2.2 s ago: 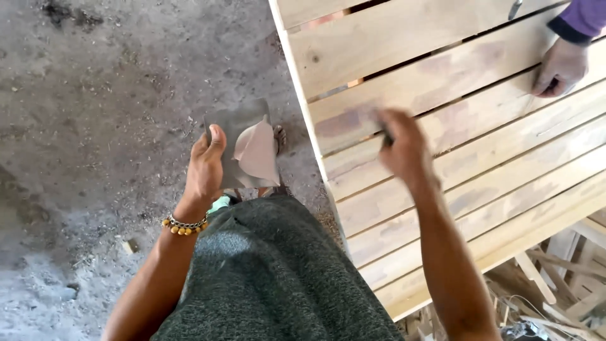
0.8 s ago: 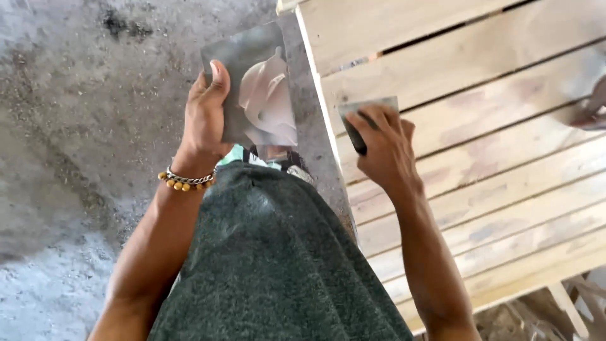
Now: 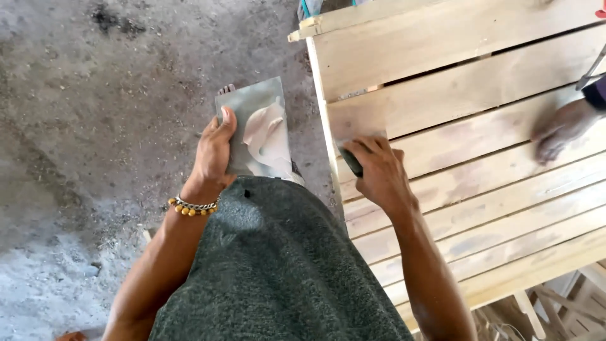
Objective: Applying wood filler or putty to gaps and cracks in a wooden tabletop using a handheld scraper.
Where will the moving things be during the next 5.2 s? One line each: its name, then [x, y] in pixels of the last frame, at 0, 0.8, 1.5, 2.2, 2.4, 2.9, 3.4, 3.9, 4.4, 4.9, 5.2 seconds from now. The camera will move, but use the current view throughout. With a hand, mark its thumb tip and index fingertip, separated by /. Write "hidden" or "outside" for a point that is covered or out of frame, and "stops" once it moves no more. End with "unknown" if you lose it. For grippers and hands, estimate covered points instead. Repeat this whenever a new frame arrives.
square metal putty plate: [254, 131] [235, 113] [398, 97] [396, 19] [400, 31] [404, 30] [382, 0] outside outside outside outside
black-handled metal scraper: [358, 150] [342, 69] [424, 130] [487, 83] [510, 90] [491, 115] [468, 116] [446, 91] [488, 55] [498, 25] [488, 17]
left hand: [225, 106]/[246, 102] [197, 91]/[227, 92] [408, 73]/[381, 85] outside/[393, 0] outside/[396, 16] outside/[403, 15] outside outside outside outside outside
right hand: [366, 177]/[346, 147] [347, 86]/[336, 63] [401, 165]/[424, 124] [478, 117]/[473, 82] [516, 107]/[505, 83] [488, 122]/[487, 95] [482, 105]/[473, 109] [437, 95]/[444, 93] [475, 67]/[483, 51] [486, 34]/[494, 11] [476, 41]/[493, 6]

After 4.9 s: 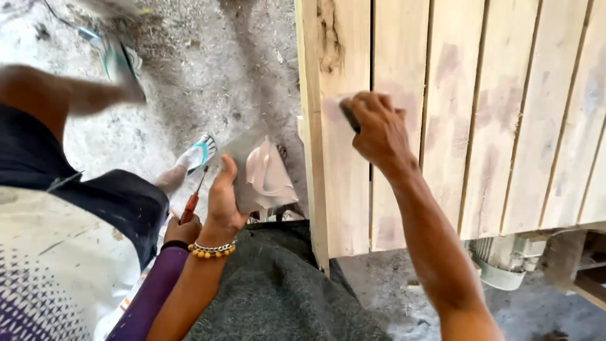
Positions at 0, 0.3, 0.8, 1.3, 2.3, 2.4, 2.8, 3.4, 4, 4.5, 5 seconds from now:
square metal putty plate: [258, 170] [286, 158] [324, 131] [213, 64] [227, 126] [228, 125] [228, 123] [231, 123] [286, 88] [246, 48] [224, 77]
black-handled metal scraper: [349, 112] [345, 143] [381, 137] [367, 28] [336, 24] [335, 23] [353, 36] [358, 43] [347, 44] [355, 57] [338, 48]
left hand: [223, 155]/[254, 146] [256, 137]/[280, 132] [309, 100]/[320, 118] [166, 52]/[189, 41] [196, 109]/[211, 106] [196, 109]/[210, 106] [195, 105]/[209, 104] [198, 106]/[217, 104] [254, 75]/[269, 102] [210, 49]/[236, 75] [183, 66]/[203, 60]
right hand: [354, 126]/[337, 116] [362, 158]/[337, 139] [376, 161]/[370, 139] [386, 60]/[348, 47] [355, 63]/[319, 48] [357, 66]/[320, 53] [364, 68]/[340, 61] [368, 76]/[351, 71] [350, 88]/[327, 64] [365, 99]/[338, 85] [358, 89]/[329, 75]

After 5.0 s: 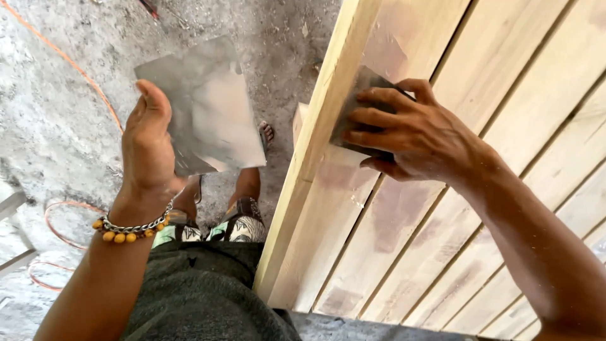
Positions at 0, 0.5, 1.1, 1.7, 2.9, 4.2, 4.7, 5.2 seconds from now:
square metal putty plate: [202, 109] [193, 134] [195, 145] [319, 180] outside outside outside outside
black-handled metal scraper: [367, 114] [379, 139] [379, 65] [330, 252] [427, 192] [554, 178] [575, 170] [515, 207]
left hand: [137, 86]/[180, 72] [136, 107]/[180, 97] [136, 121]/[184, 110] [292, 139]/[328, 157] outside outside outside outside
right hand: [369, 171]/[342, 143] [376, 189]/[352, 167] [397, 91]/[379, 50] [311, 279]/[320, 255] [407, 198]/[441, 190] [544, 181]/[551, 177] [547, 187]/[590, 169] [495, 214]/[514, 209]

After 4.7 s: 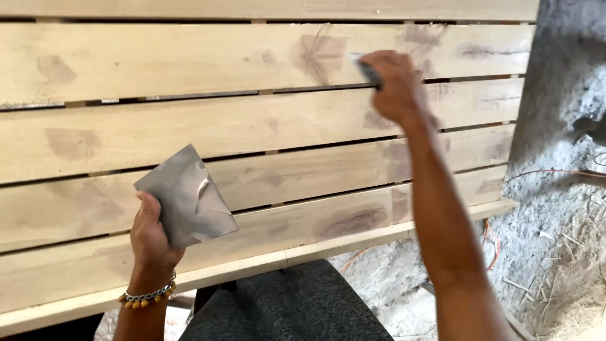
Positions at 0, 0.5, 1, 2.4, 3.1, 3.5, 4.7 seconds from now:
square metal putty plate: [187, 198] [231, 198] [197, 208] outside [43, 274] [46, 276] [38, 299]
black-handled metal scraper: [365, 69] [397, 63] [336, 97] [149, 143] [58, 77] [71, 98] [172, 202]
left hand: [137, 194]/[168, 178] [194, 191]/[216, 180] [148, 206]/[181, 188] outside outside/[52, 260] outside/[58, 266] outside/[23, 283]
right hand: [385, 89]/[363, 58] [407, 86]/[398, 60] [350, 114]/[333, 88] [174, 146]/[125, 134] [71, 72]/[38, 60] [83, 94]/[54, 90] [187, 208]/[161, 193]

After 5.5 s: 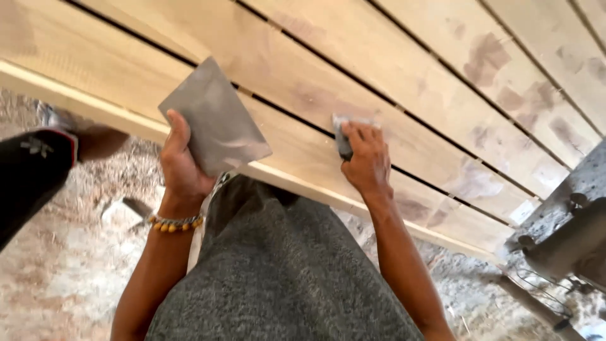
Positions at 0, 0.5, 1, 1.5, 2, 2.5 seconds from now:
square metal putty plate: [215, 117] [219, 142] [282, 182] [287, 175] [174, 183] [245, 165]
black-handled metal scraper: [348, 134] [380, 117] [319, 212] [319, 201] [286, 139] [282, 193]
left hand: [167, 113]/[203, 98] [176, 143]/[207, 125] [259, 175]/[282, 166] [274, 173]/[279, 161] [137, 187]/[160, 176] [207, 171]/[236, 149]
right hand: [351, 157]/[346, 125] [374, 134]/[375, 121] [320, 236]/[304, 219] [310, 221]/[297, 203] [301, 153]/[274, 129] [313, 212]/[267, 210]

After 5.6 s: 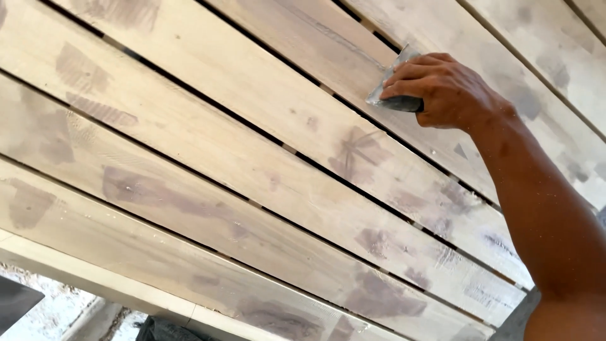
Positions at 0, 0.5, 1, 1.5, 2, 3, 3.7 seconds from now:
square metal putty plate: hidden hidden [15, 277] [48, 286] [91, 265] outside [41, 309]
black-handled metal scraper: [395, 87] [337, 21] [382, 67] [328, 18] [390, 78] outside hidden
right hand: [422, 112]/[384, 93] [370, 34]/[327, 15] [411, 86]/[372, 72] [356, 36]/[315, 13] [414, 92]/[380, 77] outside [373, 34]/[340, 23]

